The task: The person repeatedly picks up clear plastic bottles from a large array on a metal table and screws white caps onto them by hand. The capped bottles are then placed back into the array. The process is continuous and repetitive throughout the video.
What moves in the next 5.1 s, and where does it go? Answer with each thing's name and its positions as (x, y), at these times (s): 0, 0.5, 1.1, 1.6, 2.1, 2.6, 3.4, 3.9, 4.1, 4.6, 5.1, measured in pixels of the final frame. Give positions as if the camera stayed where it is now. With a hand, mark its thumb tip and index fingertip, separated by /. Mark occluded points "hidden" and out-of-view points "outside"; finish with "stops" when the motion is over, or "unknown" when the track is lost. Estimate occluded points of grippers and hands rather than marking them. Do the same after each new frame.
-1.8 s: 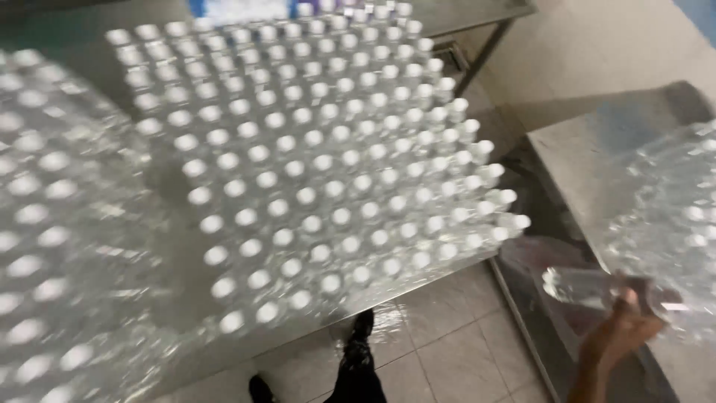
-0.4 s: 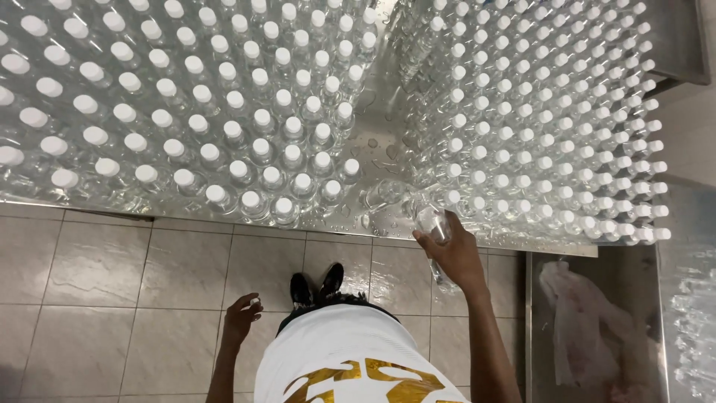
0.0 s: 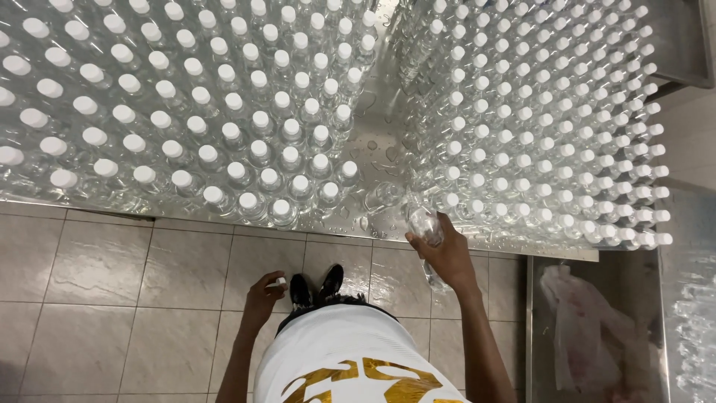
clear uncapped plastic bottle: (428, 241) (423, 240) (435, 237) (451, 243) (437, 228) stops
clear plastic water bottle: (380, 198) (380, 198) (380, 198) (380, 198) (380, 198) (380, 198) (382, 204) (382, 203) (382, 202) (390, 189) (383, 175)
white bottle cap: (280, 281) (312, 258) (345, 234) (369, 223) (366, 224) (385, 233) (389, 190) (392, 188) (390, 188) (400, 156) (391, 135)
left hand: (286, 285)/(284, 272) (316, 262)/(317, 248) (348, 238)/(348, 224) (371, 227)/(372, 213) (368, 230)/(358, 208) (380, 232)/(378, 212) (390, 215)/(383, 183) (385, 214)/(384, 184) (386, 214)/(383, 182) (404, 216)/(389, 182) (401, 190)/(393, 176)
right hand: (405, 239)/(427, 218) (404, 241)/(424, 220) (411, 246)/(444, 225) (434, 237)/(466, 235) (434, 247)/(476, 241) (382, 242)/(382, 221) (391, 182)/(387, 183) (388, 183)/(387, 183) (387, 185)/(386, 181) (437, 171)/(429, 163) (444, 214)/(433, 207)

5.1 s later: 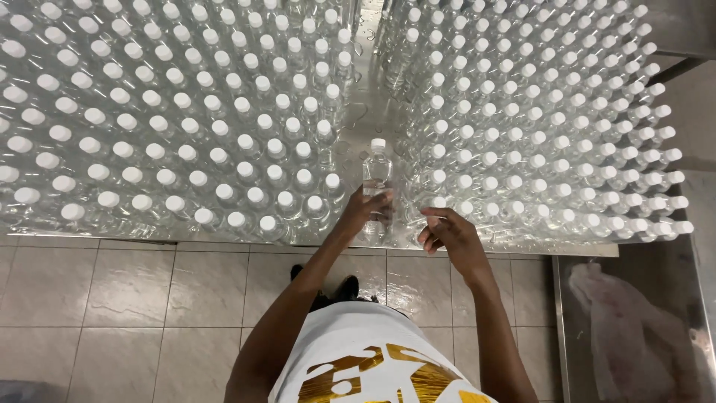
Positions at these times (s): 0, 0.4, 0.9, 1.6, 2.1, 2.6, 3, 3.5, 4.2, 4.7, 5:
clear plastic water bottle: (377, 185) (365, 196) (295, 221) (251, 212) (250, 200) (325, 158) (373, 66) (395, 78) (398, 79) stops
white bottle cap: (378, 146) (379, 146) (321, 193) (286, 187) (296, 155) (380, 158) (405, 31) (409, 50) stops
clear plastic water bottle: hidden hidden hidden hidden hidden (339, 41) (339, 41) (339, 41) (343, 37) (264, 43) (233, 125)
white bottle cap: hidden hidden hidden hidden hidden (341, 27) (341, 27) (341, 27) (344, 21) (287, 0) (219, 76)
left hand: (391, 198)/(385, 185) (379, 219)/(377, 185) (290, 258)/(303, 210) (232, 244)/(259, 196) (235, 222)/(228, 235) (315, 156)/(337, 127) (346, 94)/(341, 20) (245, 133)/(227, 105) (248, 174)/(235, 144) (287, 126)/(241, 42) (271, 167)/(252, 117)
right hand: (430, 219)/(422, 213) (416, 187)/(409, 160) (325, 187)/(361, 208) (291, 183)/(305, 209) (302, 156)/(320, 181) (373, 144)/(372, 167) (396, 49)/(400, 43) (402, 59)/(415, 54) (338, 36)/(346, 27) (292, 35)/(296, 18) (226, 105)/(234, 90)

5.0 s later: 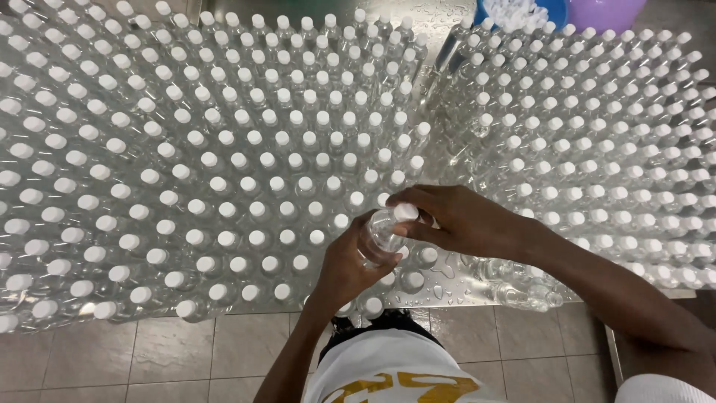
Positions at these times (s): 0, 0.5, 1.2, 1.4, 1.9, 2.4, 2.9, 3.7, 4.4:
clear uncapped plastic bottle: (528, 296) (528, 296) (528, 296) (528, 296) (557, 315) (599, 329) (583, 322) (579, 326) (570, 320)
clear plastic water bottle: (383, 236) (398, 308) (487, 322) (485, 306) (479, 299) (489, 294) stops
white bottle cap: (405, 213) (445, 291) (583, 336) (591, 334) (616, 328) (648, 320) (634, 312) (633, 322) hidden
left hand: (404, 265)/(378, 214) (382, 344)/(409, 326) (491, 355)/(506, 302) (498, 337)/(491, 283) (497, 320)/(477, 276) (505, 317)/(486, 270) stops
right hand: (396, 230)/(389, 206) (459, 295)/(431, 316) (560, 331)/(587, 321) (510, 304)/(563, 299) (541, 303)/(589, 305) (573, 344)/(597, 298) (570, 344)/(583, 295) (567, 350)/(584, 304) (534, 318)/(582, 305)

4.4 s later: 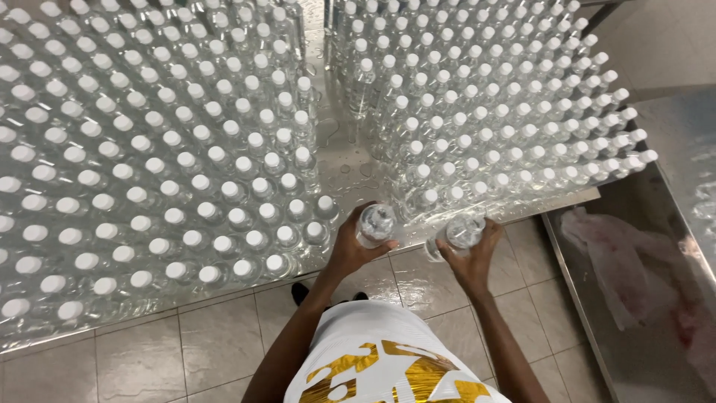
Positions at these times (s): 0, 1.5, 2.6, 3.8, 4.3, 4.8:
clear uncapped plastic bottle: (459, 235) hidden hidden hidden (429, 220) (429, 220)
clear plastic water bottle: (376, 226) (336, 240) (245, 241) (262, 215) (276, 199) (273, 225)
white bottle cap: hidden (351, 225) (280, 217) (292, 201) (300, 174) (322, 186)
left hand: (395, 247)/(376, 206) (365, 256)/(351, 214) (281, 267)/(274, 222) (273, 252)/(274, 204) (292, 233)/(286, 200) (281, 257)/(320, 241)
right hand: (434, 243)/(473, 221) (348, 241)/(338, 208) (281, 203)/(270, 197) (305, 214)/(293, 191) (305, 186)/(307, 163) (321, 182)/(333, 197)

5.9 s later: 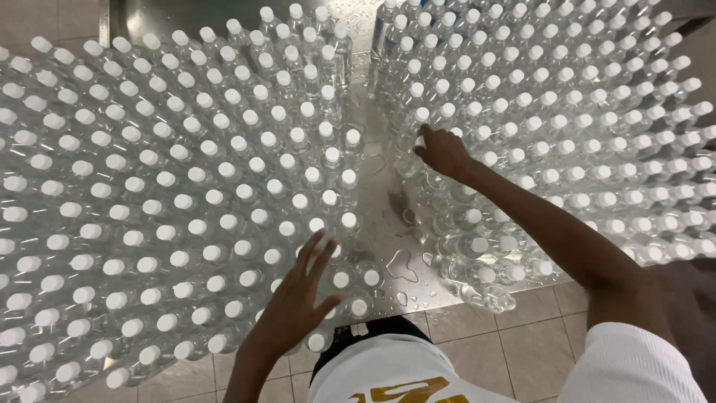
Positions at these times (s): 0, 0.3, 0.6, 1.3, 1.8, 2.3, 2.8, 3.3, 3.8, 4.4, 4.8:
clear bottle with white cap: (352, 151) (352, 151) (354, 148) (281, 311) (252, 311) (251, 350) (281, 347) (288, 358) (307, 359) (402, 234) (414, 186)
left hand: (348, 293)/(335, 240) (312, 333)/(296, 291) (325, 338)/(317, 293) (295, 338)/(302, 282) (247, 306)/(264, 281) (252, 373)/(283, 320) (289, 373)/(306, 313) (294, 383)/(318, 344) (297, 373)/(343, 366) (400, 256)/(397, 209) (340, 258)/(315, 213)
right hand: (414, 149)/(420, 136) (410, 144)/(416, 118) (346, 143)/(352, 127) (280, 265)/(274, 246) (302, 236)/(297, 238) (268, 304)/(260, 282) (323, 317)/(308, 276) (328, 322)/(333, 309) (364, 312)/(378, 318) (446, 222)/(438, 208) (417, 178)/(420, 157)

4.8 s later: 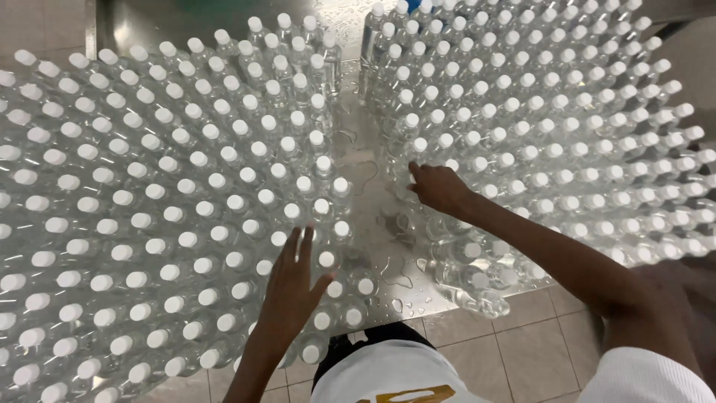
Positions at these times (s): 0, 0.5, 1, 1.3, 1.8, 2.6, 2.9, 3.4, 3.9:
clear bottle with white cap: hidden (334, 84) (346, 112) (320, 273) (247, 331) (249, 357) (254, 371) (256, 376) (283, 377)
left hand: (334, 272)/(309, 227) (314, 332)/(295, 303) (315, 330)/(296, 301) (339, 326)/(293, 242) (253, 331)/(264, 299) (256, 397)/(263, 336) outside/(276, 364) outside/(267, 400) outside/(296, 389)
right hand: (410, 188)/(412, 167) (330, 84)/(330, 62) (340, 99)/(349, 79) (326, 249)/(328, 221) (294, 256)/(290, 241) (271, 297)/(303, 300) (292, 314)/(286, 294) (298, 318)/(290, 292) (299, 296)/(303, 293)

